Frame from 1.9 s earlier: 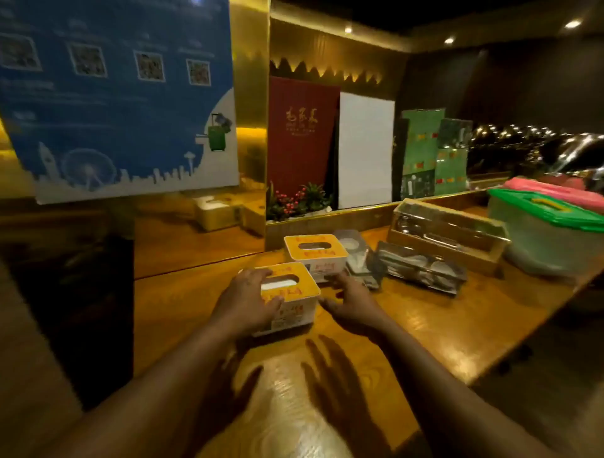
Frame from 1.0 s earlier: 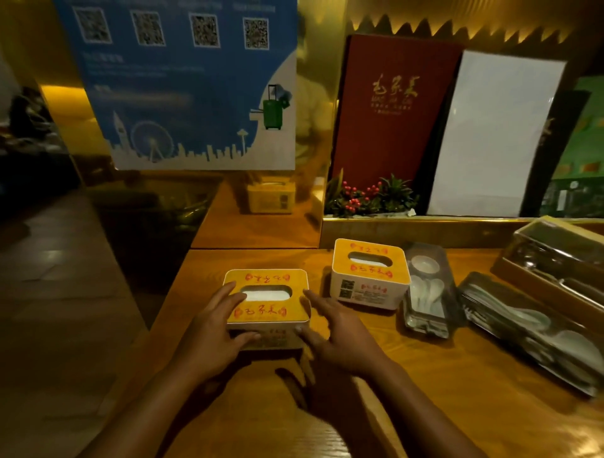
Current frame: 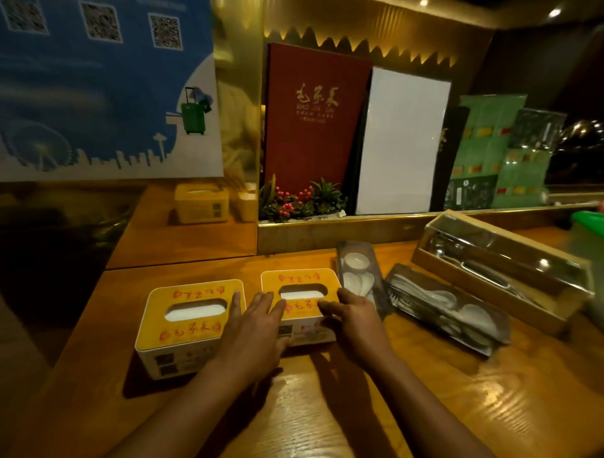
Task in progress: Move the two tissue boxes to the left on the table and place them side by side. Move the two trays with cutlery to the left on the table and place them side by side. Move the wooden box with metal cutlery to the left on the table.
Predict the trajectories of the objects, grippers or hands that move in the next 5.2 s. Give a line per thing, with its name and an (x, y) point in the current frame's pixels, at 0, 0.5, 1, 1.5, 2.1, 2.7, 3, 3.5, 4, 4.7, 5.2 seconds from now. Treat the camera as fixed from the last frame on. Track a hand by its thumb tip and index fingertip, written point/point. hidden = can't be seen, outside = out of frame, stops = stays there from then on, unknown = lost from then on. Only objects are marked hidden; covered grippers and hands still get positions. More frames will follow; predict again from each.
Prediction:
white tissue box with yellow lid: (301, 303) (298, 306) (285, 309) stops
grey tray with white spoons and small cup: (360, 276) (360, 276) (361, 289) (379, 304) stops
grey tray with white spoons and ladle: (446, 309) (446, 309) (446, 309) (446, 309) (440, 315) (424, 292) (427, 295) (437, 295) stops
wooden cutlery box with clear lid: (500, 269) (500, 269) (500, 269) (500, 269) (500, 269) (500, 269) (500, 269) outside (577, 249) (537, 245) (512, 255)
left hand: (295, 330)/(287, 287) (293, 331)/(287, 302) (379, 331)/(368, 298) (399, 351)/(389, 308) (478, 346)/(455, 302) (455, 334)/(443, 298) (453, 336)/(443, 301) (490, 280)/(454, 257) (461, 233)/(424, 227) (485, 248)/(463, 247) (485, 256)/(462, 256)
right hand: (325, 321)/(320, 300) (337, 327)/(327, 300) (390, 339)/(378, 309) (431, 350)/(409, 318) (495, 359)/(471, 312) (445, 339)/(446, 301) (449, 338)/(446, 301) (564, 297)/(588, 276) (561, 285)/(580, 268) (551, 264)/(557, 254) (551, 268)/(554, 256)

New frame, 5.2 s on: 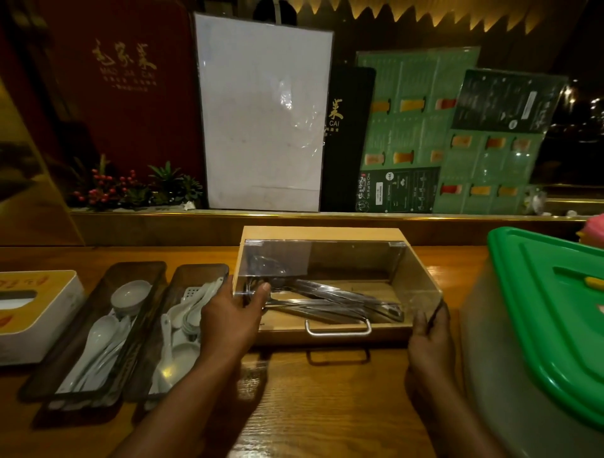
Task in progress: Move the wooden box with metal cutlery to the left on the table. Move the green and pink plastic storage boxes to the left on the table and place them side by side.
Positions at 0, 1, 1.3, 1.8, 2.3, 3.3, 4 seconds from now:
wooden cutlery box with clear lid: (334, 285) (303, 283) stops
plastic storage box with green lid: (543, 335) outside outside (544, 291) (530, 281) (537, 284) (537, 284)
plastic storage box with pink lid: (594, 231) (594, 231) (594, 231) (594, 231) (594, 231) outside outside
left hand: (266, 282)/(251, 277) (588, 451)/(535, 315) outside/(591, 326) (595, 348)/(564, 284) (573, 336)/(550, 270) outside outside
right hand: (421, 310)/(437, 292) outside outside outside outside outside outside

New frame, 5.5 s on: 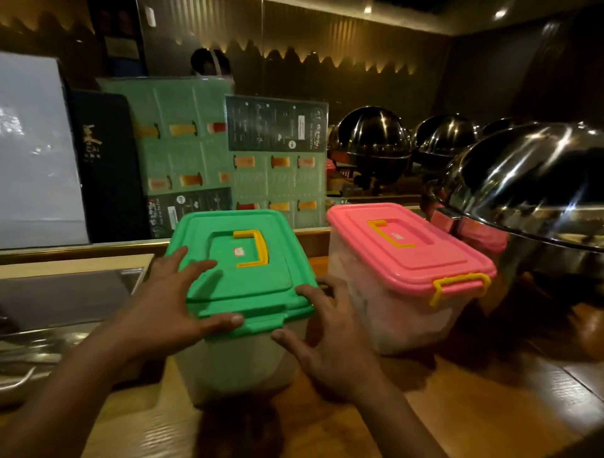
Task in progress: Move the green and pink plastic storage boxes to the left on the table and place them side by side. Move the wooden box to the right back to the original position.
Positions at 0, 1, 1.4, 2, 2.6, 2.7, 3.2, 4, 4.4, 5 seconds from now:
wooden cutlery box with clear lid: (57, 326) (57, 326) (57, 326) (57, 326) (57, 326) (57, 326) (93, 329) (159, 332) (168, 332) (160, 330)
plastic storage box with green lid: (242, 295) (292, 286) (301, 286) (301, 288) (316, 281) stops
left hand: (239, 320)/(218, 259) (303, 332)/(276, 258) (314, 333)/(283, 257) (316, 336)/(284, 259) (123, 297)/(129, 260) (42, 297)/(51, 270) outside outside/(7, 310) (18, 375)/(17, 312) (23, 372)/(29, 320)
right hand: (276, 333)/(296, 289) (343, 310)/(358, 276) (353, 315)/(365, 278) (353, 319)/(366, 283) (219, 319)/(225, 298) (150, 336)/(161, 311) (81, 358)/(102, 310) (190, 352)/(209, 320) (220, 352)/(234, 323) (232, 370)/(240, 320)

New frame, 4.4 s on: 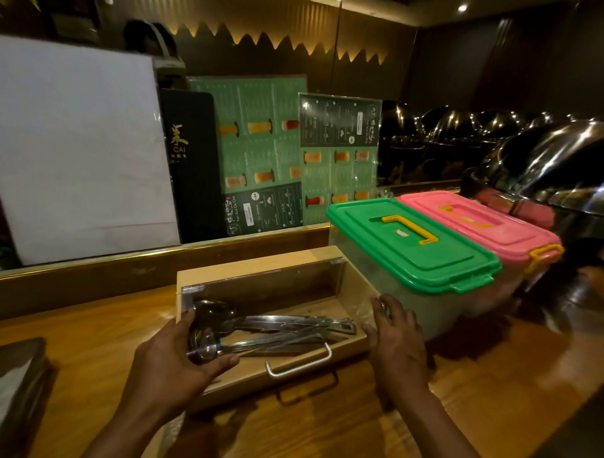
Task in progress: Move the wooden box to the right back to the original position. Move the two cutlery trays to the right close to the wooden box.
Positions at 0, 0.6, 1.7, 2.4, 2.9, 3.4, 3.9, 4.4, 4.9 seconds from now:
grey tray with white spoons and small cup: outside outside outside outside outside outside outside outside (44, 429)
grey tray with white spoons and ladle: (17, 392) (17, 392) outside (87, 412) (134, 386) (140, 381) (147, 377) stops
left hand: (239, 362)/(200, 310) (245, 359)/(207, 316) outside (85, 430)/(80, 370) (127, 398)/(127, 350) (130, 391)/(130, 346) outside outside outside
right hand: (369, 328)/(376, 302) (384, 341)/(378, 299) outside outside/(133, 422) (142, 454)/(163, 393) (148, 448)/(170, 389) outside outside outside

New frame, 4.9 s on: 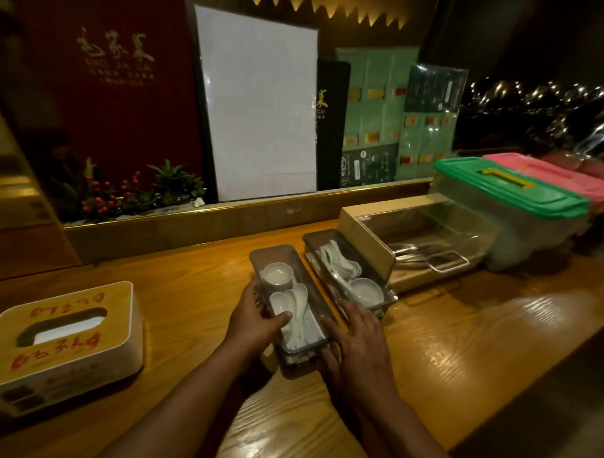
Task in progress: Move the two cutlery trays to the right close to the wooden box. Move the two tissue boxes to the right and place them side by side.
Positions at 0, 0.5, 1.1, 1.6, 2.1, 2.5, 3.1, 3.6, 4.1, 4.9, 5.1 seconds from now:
white tissue box with yellow lid: outside outside outside outside outside outside outside outside outside (106, 315) (133, 301)
white tissue box with yellow lid: (66, 345) (66, 345) (66, 345) (66, 345) (114, 330) (214, 285) (238, 270) stops
grey tray with white spoons and small cup: (290, 302) (300, 288) stops
left hand: (291, 316)/(264, 277) (305, 299)/(277, 268) (305, 298)/(282, 265) (236, 308)/(229, 281) (74, 350)/(52, 298) (174, 320)/(153, 274) (207, 293)/(186, 252) (201, 299)/(184, 254) outside (30, 366)/(18, 302) (75, 338)/(53, 288)
right hand: (321, 351)/(324, 316) (331, 328)/(332, 294) (331, 329)/(335, 294) (237, 352)/(236, 324) (112, 355)/(127, 318) (223, 299)/(234, 270) (253, 283)/(264, 256) (250, 290)/(262, 257) outside (120, 336)/(127, 300) (147, 320)/(154, 288)

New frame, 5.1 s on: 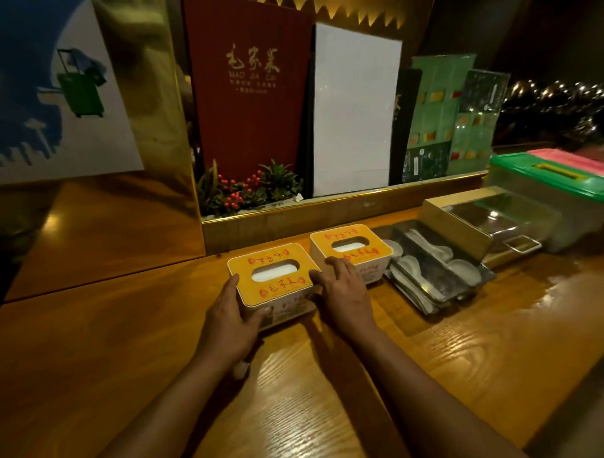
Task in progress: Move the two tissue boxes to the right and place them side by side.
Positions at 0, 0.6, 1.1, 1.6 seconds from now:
white tissue box with yellow lid: (275, 284) (284, 273) stops
left hand: (267, 311)/(236, 271) (276, 297)/(248, 259) (276, 296)/(249, 258) (277, 300)/(253, 259)
right hand: (311, 296)/(311, 270) (316, 288)/(320, 264) (318, 288)/(323, 264) (322, 289)/(325, 263)

